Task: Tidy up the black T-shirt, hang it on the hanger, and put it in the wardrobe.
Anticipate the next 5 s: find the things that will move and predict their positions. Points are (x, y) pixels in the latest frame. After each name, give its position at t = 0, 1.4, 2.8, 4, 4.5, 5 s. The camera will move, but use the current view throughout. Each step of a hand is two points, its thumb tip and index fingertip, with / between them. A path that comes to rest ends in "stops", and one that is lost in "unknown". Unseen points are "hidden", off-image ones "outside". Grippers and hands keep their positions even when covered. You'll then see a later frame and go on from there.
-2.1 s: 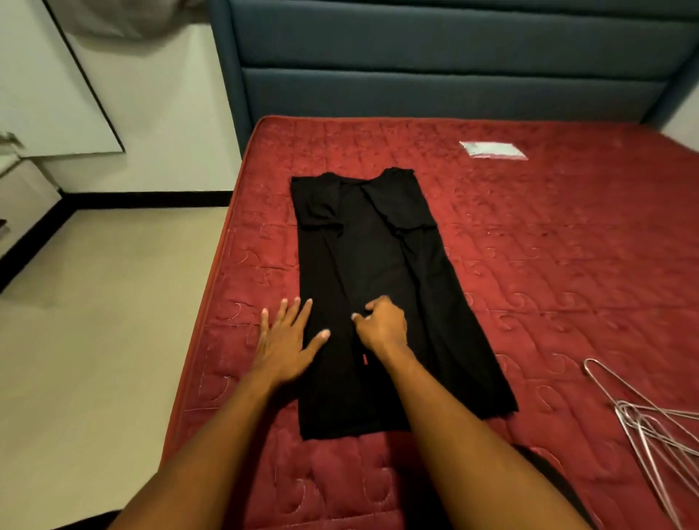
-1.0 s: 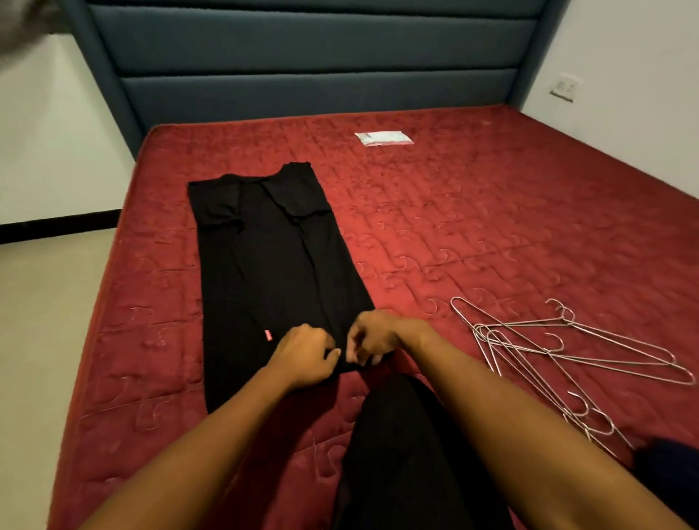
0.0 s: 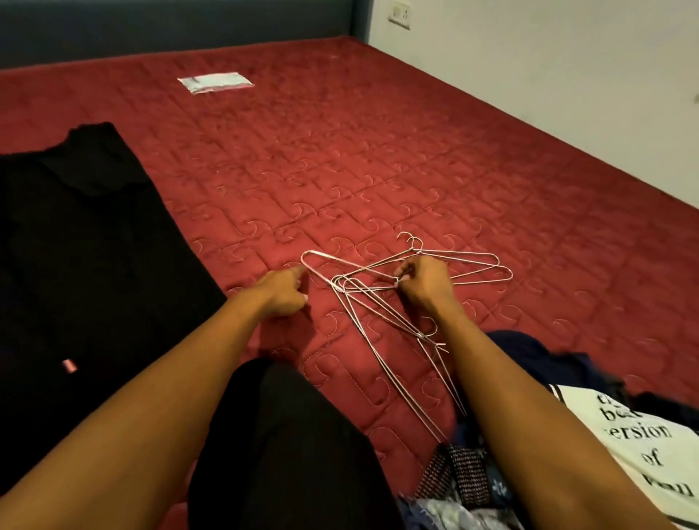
black T-shirt: (71, 279) (71, 279) (66, 285) (44, 239) (68, 221) (83, 226)
silver wire hanger: (377, 293) (179, 346) (192, 354) (167, 325) stops
left hand: (304, 303)/(306, 273) outside (118, 412)/(59, 407) outside outside outside
right hand: (406, 285)/(396, 282) (175, 351)/(169, 354) (197, 363)/(183, 337) (128, 209)/(109, 204) (78, 135)/(77, 131) (94, 124)/(102, 120)

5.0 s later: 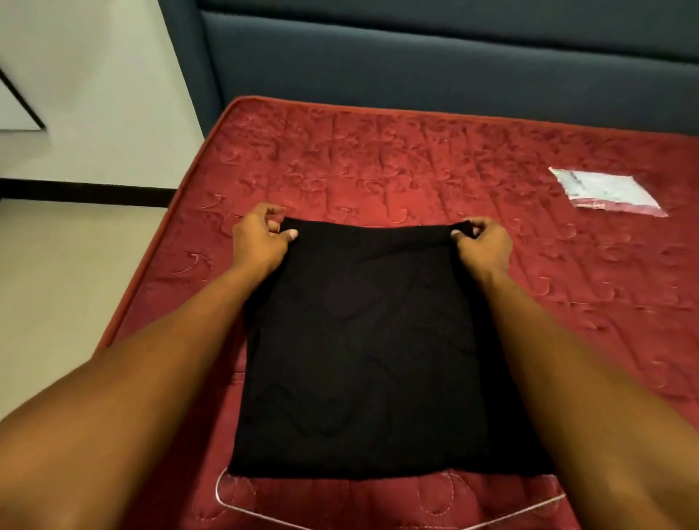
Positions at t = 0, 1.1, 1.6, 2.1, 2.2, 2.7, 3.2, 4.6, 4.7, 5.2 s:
black T-shirt: (371, 350) (367, 341) (385, 328) (385, 328) (385, 328) (364, 281) hidden hidden hidden hidden
silver wire hanger: (382, 514) (382, 514) (382, 514) (382, 514) (371, 499) (373, 374) hidden hidden hidden hidden
left hand: (292, 232)/(279, 214) (325, 253)/(309, 226) (270, 369)/(256, 329) (252, 474)/(233, 413) (242, 475)/(233, 411) (228, 471)/(240, 467) unknown
right hand: (456, 232)/(464, 225) (413, 252)/(424, 227) (541, 360)/(537, 346) outside/(480, 491) outside outside/(390, 475) unknown

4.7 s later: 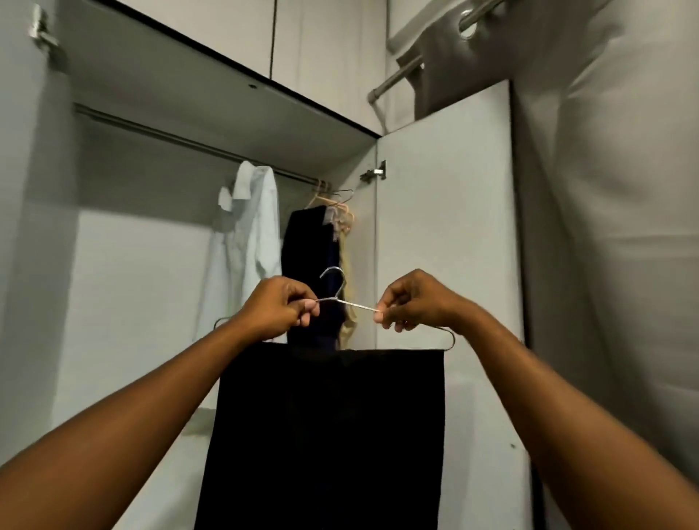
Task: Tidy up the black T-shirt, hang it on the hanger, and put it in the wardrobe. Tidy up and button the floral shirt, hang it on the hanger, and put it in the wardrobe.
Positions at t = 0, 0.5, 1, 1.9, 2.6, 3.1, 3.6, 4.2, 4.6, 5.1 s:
black T-shirt: (325, 435) (208, 351) (184, 285) (128, 250) (84, 252) (120, 251) (120, 251) hidden hidden hidden
silver wire hanger: (336, 313) (208, 243) (175, 192) (125, 160) (89, 153) (144, 197) hidden hidden hidden hidden
left hand: (307, 306)/(314, 317) (186, 237)/(191, 244) (145, 173)/(123, 161) (167, 211)/(138, 180) (95, 207)/(70, 188) (113, 327)/(89, 297) outside unknown
right hand: (381, 317)/(382, 315) (287, 246)/(282, 254) (228, 161)/(224, 171) (157, 135)/(154, 143) (89, 119)/(94, 147) (152, 303)/(148, 305) outside unknown

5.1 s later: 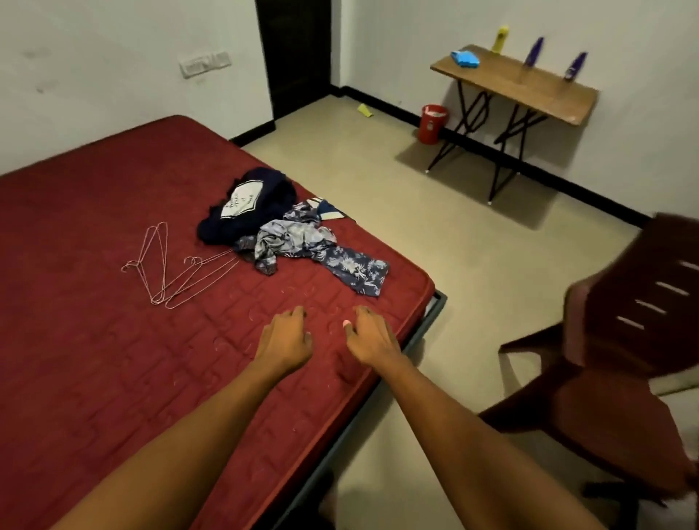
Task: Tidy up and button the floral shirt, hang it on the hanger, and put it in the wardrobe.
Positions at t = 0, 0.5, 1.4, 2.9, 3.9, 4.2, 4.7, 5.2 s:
navy floral shirt: (306, 246) (306, 246) (292, 247) (108, 492) outside outside outside outside
left hand: (309, 332)/(303, 316) (309, 256)/(301, 251) (287, 275)/(288, 272) outside unknown
right hand: (347, 322)/(357, 316) (338, 260)/(343, 263) (309, 274)/(311, 278) (92, 433)/(16, 439) unknown

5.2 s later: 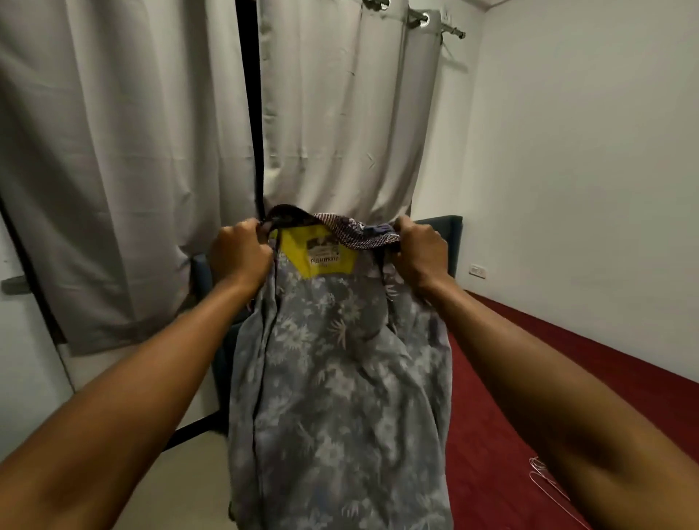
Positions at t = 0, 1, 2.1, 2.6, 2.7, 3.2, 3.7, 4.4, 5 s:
navy floral shirt: (341, 377) (342, 412) (332, 448) (351, 453) (356, 454) (386, 498) (381, 504) (366, 504) outside
left hand: (262, 238)/(259, 239) (312, 345)/(311, 345) (299, 450)/(292, 456) (336, 470)/(328, 468) (336, 478)/(327, 473) outside/(406, 527) outside (353, 485)/(348, 480) (396, 487)/(391, 508)
right hand: (394, 249)/(398, 238) (359, 335)/(354, 337) (361, 443)/(366, 435) (365, 450)/(363, 439) (374, 475)/(368, 461) (414, 521)/(406, 519) outside (371, 475)/(367, 461) (409, 493)/(417, 489)

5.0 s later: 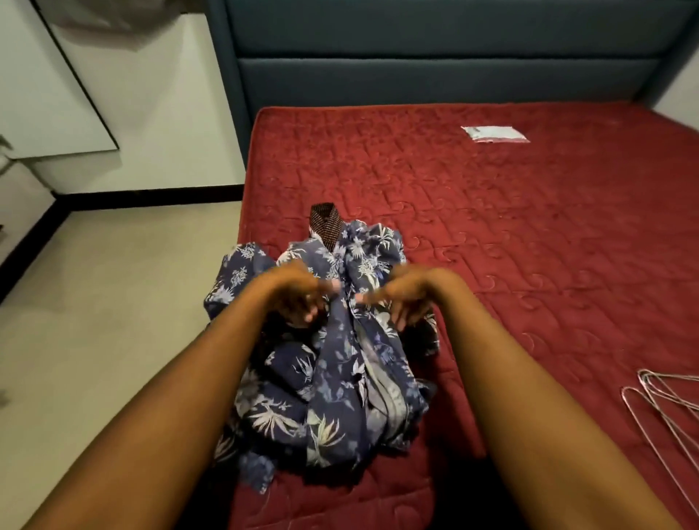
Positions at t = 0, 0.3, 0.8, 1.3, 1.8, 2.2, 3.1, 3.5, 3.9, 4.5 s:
navy floral shirt: (322, 350) (322, 351) (318, 341) (316, 342) (319, 345) (318, 348) (324, 323) (325, 327) (329, 320) (330, 328)
left hand: (340, 286)/(319, 308) (305, 279)/(299, 281) (328, 280)/(323, 275) (337, 265)/(313, 256) (304, 276)/(299, 273) (338, 296)/(327, 276) (328, 239)/(330, 242) (339, 235)/(340, 227) (344, 247)/(345, 224) (351, 249)/(353, 254)
right hand: (359, 302)/(384, 308) (381, 266)/(386, 265) (360, 264)/(370, 255) (342, 278)/(368, 267) (374, 287)/(386, 275) (353, 287)/(361, 271) (366, 236)/(371, 233) (356, 240)/(356, 230) (361, 248)/(356, 227) (357, 258)/(365, 247)

